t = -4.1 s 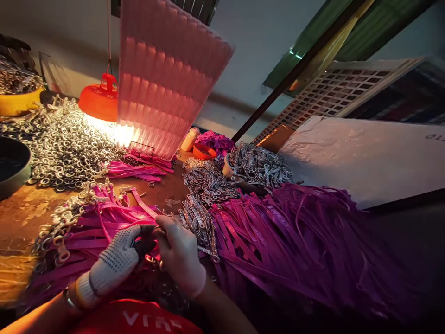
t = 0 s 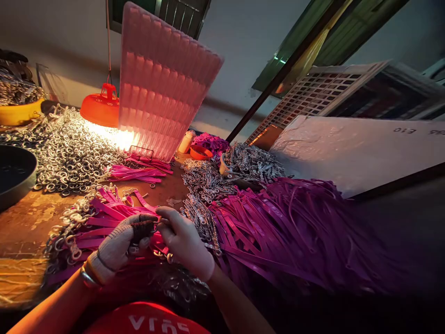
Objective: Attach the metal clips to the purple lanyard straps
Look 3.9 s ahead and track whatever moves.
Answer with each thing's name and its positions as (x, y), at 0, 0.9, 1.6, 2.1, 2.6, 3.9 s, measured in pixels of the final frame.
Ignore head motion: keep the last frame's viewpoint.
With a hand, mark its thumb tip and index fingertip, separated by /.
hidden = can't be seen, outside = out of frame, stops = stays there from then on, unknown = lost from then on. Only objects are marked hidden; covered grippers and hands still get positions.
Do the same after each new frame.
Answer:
purple lanyard strap: hidden hidden hidden (147, 170) hidden (144, 205)
metal clip: (157, 221) (149, 218) (149, 217) (160, 217) (154, 214) (152, 197)
left hand: (152, 225)/(156, 223) (154, 229)/(155, 224) (153, 224)/(156, 228) (158, 216)/(153, 223) unknown
right hand: (162, 224)/(154, 211) (155, 214)/(151, 208) (156, 224)/(150, 219) (159, 221)/(166, 228) (155, 218)/(159, 220) (156, 202)/(151, 198)

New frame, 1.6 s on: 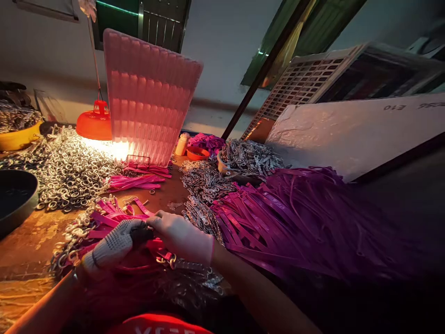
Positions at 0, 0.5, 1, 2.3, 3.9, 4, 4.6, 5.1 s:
purple lanyard strap: hidden (141, 179) hidden (142, 214) (131, 220) (136, 223) hidden hidden
metal clip: (147, 225) (159, 224) (154, 221) (150, 205) (172, 227) (175, 232) hidden hidden
metal clip: hidden hidden hidden hidden hidden hidden (166, 207) (154, 216)
left hand: (152, 232)/(155, 236) (156, 223)/(152, 231) unknown
right hand: (155, 231)/(149, 228) (158, 228)/(165, 234) (155, 226)/(160, 227) (154, 210)/(150, 206) (167, 225)/(174, 224) (170, 220)/(176, 220) (169, 207)/(164, 205) (157, 219)/(151, 209)

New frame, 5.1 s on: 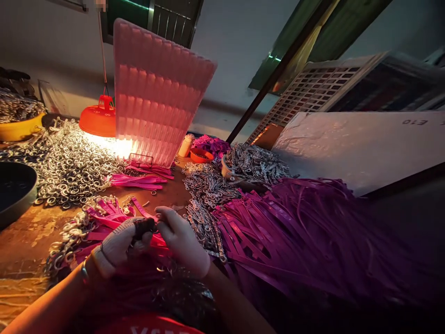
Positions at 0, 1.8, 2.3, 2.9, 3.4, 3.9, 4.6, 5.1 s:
purple lanyard strap: (136, 182) (144, 178) (150, 202) (144, 227) (142, 232) (149, 230) hidden hidden
metal clip: (156, 221) (170, 218) (166, 199) (154, 219) (151, 224) (185, 236) hidden hidden
metal clip: hidden hidden hidden hidden hidden (207, 203) (152, 218) (148, 217)
left hand: (152, 222)/(149, 230) (169, 174)/(166, 172) (159, 197)/(155, 203) (140, 227)/(148, 226) (137, 225)/(143, 227) (133, 211)/(135, 198) (160, 231)/(164, 218) (150, 239)/(161, 221)
right hand: (159, 224)/(154, 213) (161, 227)/(164, 229) (166, 202)/(160, 200) (151, 225)/(152, 211) (150, 229)/(153, 226) (203, 207)/(206, 204) (158, 218)/(152, 208) (155, 222)/(149, 212)

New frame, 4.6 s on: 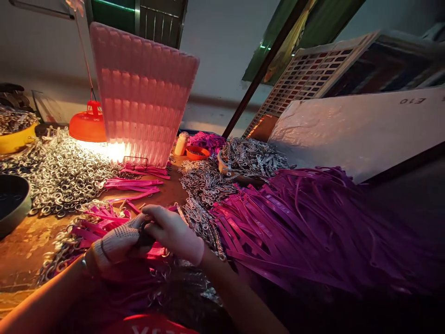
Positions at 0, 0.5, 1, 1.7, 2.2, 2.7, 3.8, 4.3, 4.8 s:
purple lanyard strap: hidden hidden (133, 186) (133, 186) (132, 187) (135, 210) (131, 215) (137, 225) hidden
metal clip: (146, 221) (142, 220) (145, 220) (148, 228) (149, 228) (147, 203) (155, 220) (175, 232) hidden
left hand: (150, 235)/(155, 221) (139, 244)/(151, 224) (138, 236)/(142, 230) (153, 188)/(150, 191) (160, 179)/(158, 178) (145, 203)/(144, 209) (120, 221)/(123, 222) unknown
right hand: (149, 221)/(142, 211) (144, 226)/(138, 216) (151, 217)/(146, 209) (152, 226)/(156, 234) (156, 224)/(152, 214) (154, 204)/(151, 205) (150, 230)/(156, 227) (199, 196)/(197, 199) (190, 201)/(193, 199)

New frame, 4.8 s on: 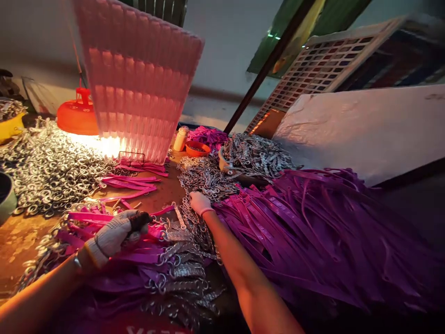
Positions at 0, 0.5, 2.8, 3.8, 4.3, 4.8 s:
purple lanyard strap: hidden hidden hidden (126, 232) (123, 249) (130, 233)
metal clip: (189, 199) (174, 206) (160, 248) (133, 231) (133, 239) (171, 237)
left hand: (148, 215)/(148, 229) (131, 235)/(135, 235) (132, 230)/(135, 234) (121, 244)/(127, 246) (117, 245)/(121, 247) unknown
right hand: (187, 201)/(190, 198) (177, 205)/(171, 201) (157, 264)/(150, 252) (126, 244)/(130, 229) (129, 246)/(139, 240) (191, 203)/(192, 207)

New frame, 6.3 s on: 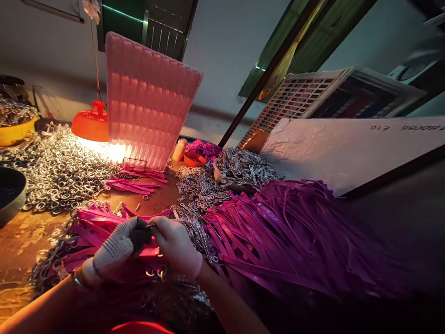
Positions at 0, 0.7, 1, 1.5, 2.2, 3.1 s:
purple lanyard strap: (130, 186) (130, 186) (131, 190) (133, 200) (134, 225) (129, 215)
metal clip: (150, 226) (158, 223) (158, 221) (156, 201) (146, 213) (179, 209)
left hand: (146, 239)/(148, 235) (157, 191)/(154, 190) unknown
right hand: (152, 229)/(148, 232) (159, 225)/(158, 231) (160, 224)/(156, 221) (159, 205)/(155, 201) (141, 224)/(145, 212) (180, 205)/(179, 207)

